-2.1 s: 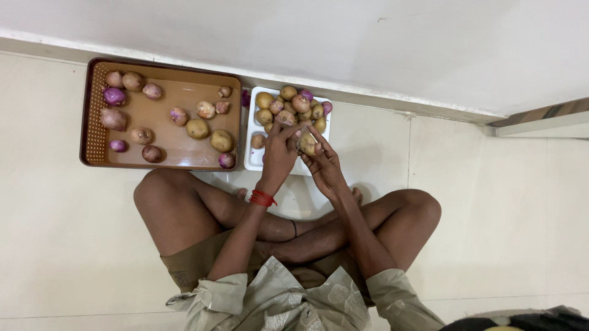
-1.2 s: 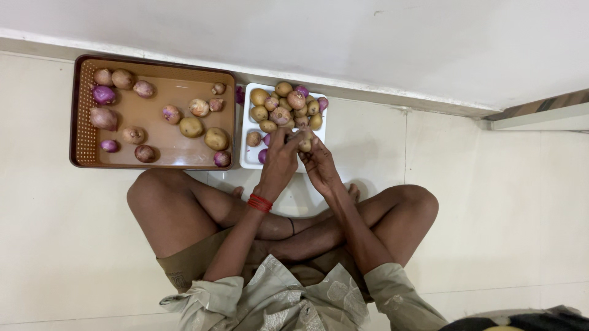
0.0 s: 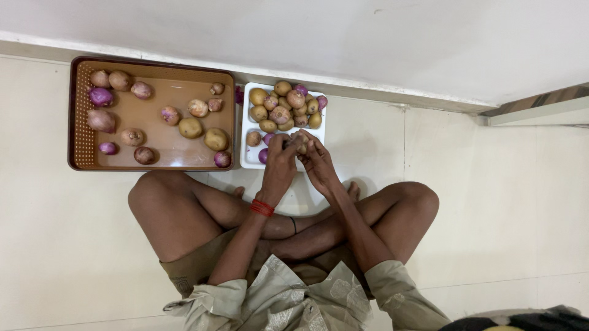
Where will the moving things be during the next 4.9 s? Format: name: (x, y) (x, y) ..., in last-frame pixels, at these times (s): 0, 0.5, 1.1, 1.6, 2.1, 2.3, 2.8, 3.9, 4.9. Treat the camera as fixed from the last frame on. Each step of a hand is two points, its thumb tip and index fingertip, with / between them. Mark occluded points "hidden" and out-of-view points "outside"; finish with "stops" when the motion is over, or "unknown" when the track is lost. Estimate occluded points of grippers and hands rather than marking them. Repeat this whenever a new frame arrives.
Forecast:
small knife: (292, 143) (292, 143) (294, 144) (300, 150) (304, 149) (293, 141) (288, 140) (303, 147) (303, 150)
left hand: (294, 153)/(303, 136) (293, 154)/(302, 139) (297, 155)/(304, 140) (296, 166)/(310, 145) (298, 165)/(314, 146) (293, 150)/(299, 133) (287, 148)/(293, 132) (302, 158)/(312, 144) (301, 162)/(311, 146)

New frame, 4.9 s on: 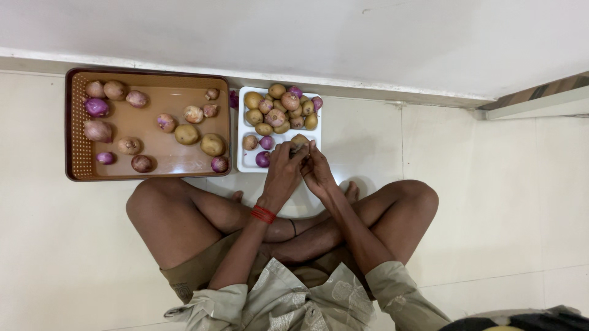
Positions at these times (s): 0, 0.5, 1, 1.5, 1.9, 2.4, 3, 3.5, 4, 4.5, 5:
small knife: (298, 151) (291, 145) (285, 139) (286, 139) (283, 142) (291, 152) (295, 150) (301, 153) (296, 151) (297, 149) (293, 147)
left hand: (296, 164)/(306, 147) (291, 157)/(301, 141) (286, 146)/(291, 133) (286, 141)/(291, 132) (280, 153)/(289, 138) (288, 168)/(299, 147) (293, 160)/(305, 145) (296, 169)/(311, 150) (295, 162)/(305, 148) stops
right hand: (313, 140)/(300, 141) (310, 142)/(298, 133) (298, 151)/(292, 136) (297, 152)/(293, 138) (295, 155)/(298, 133) (295, 157)/(301, 129) (314, 140)/(299, 140) (315, 144)/(301, 140) (315, 140)/(300, 139) stops

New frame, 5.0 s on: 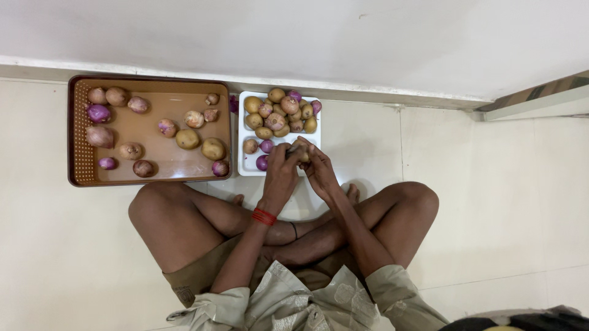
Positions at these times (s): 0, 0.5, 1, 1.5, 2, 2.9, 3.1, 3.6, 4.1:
small knife: (294, 149) (292, 148) (302, 154) (305, 153) (300, 149) (294, 150) (285, 142) (303, 153) (303, 152)
left hand: (292, 163)/(303, 147) (292, 160)/(302, 145) (300, 166)/(313, 152) (296, 171)/(314, 150) (294, 166)/(308, 148) (292, 163)/(302, 150) (289, 149)/(291, 137) (301, 164)/(313, 150) (296, 172)/(311, 151)

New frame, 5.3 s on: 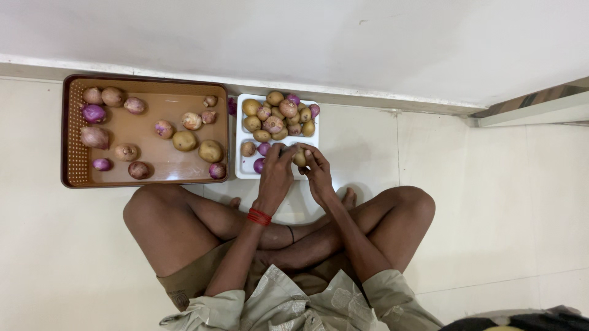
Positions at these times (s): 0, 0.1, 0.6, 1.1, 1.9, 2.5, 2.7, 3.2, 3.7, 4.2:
small knife: (288, 150) (296, 156) (301, 156) (299, 153) (289, 147) (297, 154) (285, 146) (286, 147) (288, 150) (280, 147)
left hand: (290, 159)/(296, 147) (293, 169)/(305, 157) (298, 168)/(310, 156) (300, 168)/(309, 154) (295, 155)/(299, 140) (297, 165)/(306, 151) (291, 153)/(294, 140) (287, 158)/(294, 142) (287, 159)/(296, 144) (282, 144)/(286, 136)
right hand: (308, 151)/(299, 146) (310, 151)/(300, 144) (314, 149)/(305, 143) (315, 147)/(303, 142) (312, 149)/(300, 150) (311, 149)/(299, 143) (308, 152)/(298, 143) (299, 158)/(304, 136) (296, 161)/(306, 134) (300, 156)/(293, 144)

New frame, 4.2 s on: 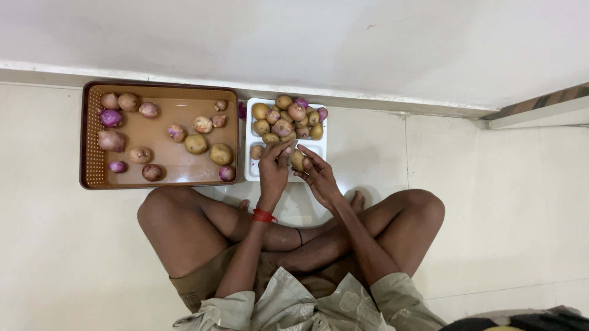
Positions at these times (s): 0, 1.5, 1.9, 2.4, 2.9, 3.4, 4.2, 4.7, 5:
yellow-brown potato: (298, 160) (306, 158) (304, 158) (305, 160) (307, 158) (306, 154) (313, 152) (312, 152) (308, 159)
small knife: (286, 151) (295, 151) (292, 148) (291, 150) (298, 153) (301, 157) (307, 159) (310, 162) (298, 152)
left hand: (289, 148)/(293, 140) (297, 158)/(304, 145) (295, 157)/(301, 143) (296, 156)/(300, 144) (300, 162)/(305, 150) (302, 167)/(310, 154) (306, 169)/(317, 154) (305, 177)/(320, 159) (301, 161)/(307, 149)
right hand: (306, 160)/(299, 148) (318, 153)/(306, 156) (314, 154)/(302, 148) (314, 156)/(301, 152) (316, 154)/(304, 146) (315, 156)/(307, 146) (325, 149)/(311, 151) (323, 153)/(311, 148) (318, 154)/(306, 149)

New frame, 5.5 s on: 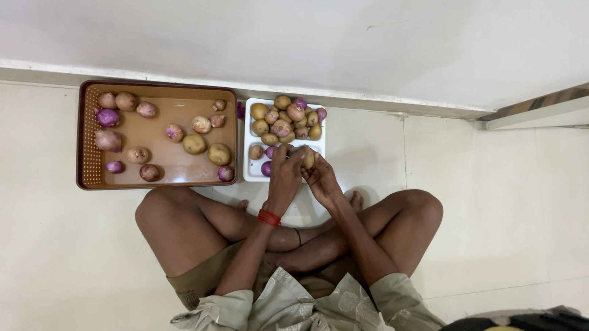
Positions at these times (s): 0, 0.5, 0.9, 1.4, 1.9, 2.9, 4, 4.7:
left hand: (300, 160)/(305, 147) (297, 158)/(302, 144) (298, 157)/(302, 144) (301, 163)/(309, 147) (302, 158)/(308, 145) (301, 158)/(306, 147) (292, 151)/(295, 144) (298, 162)/(305, 147)

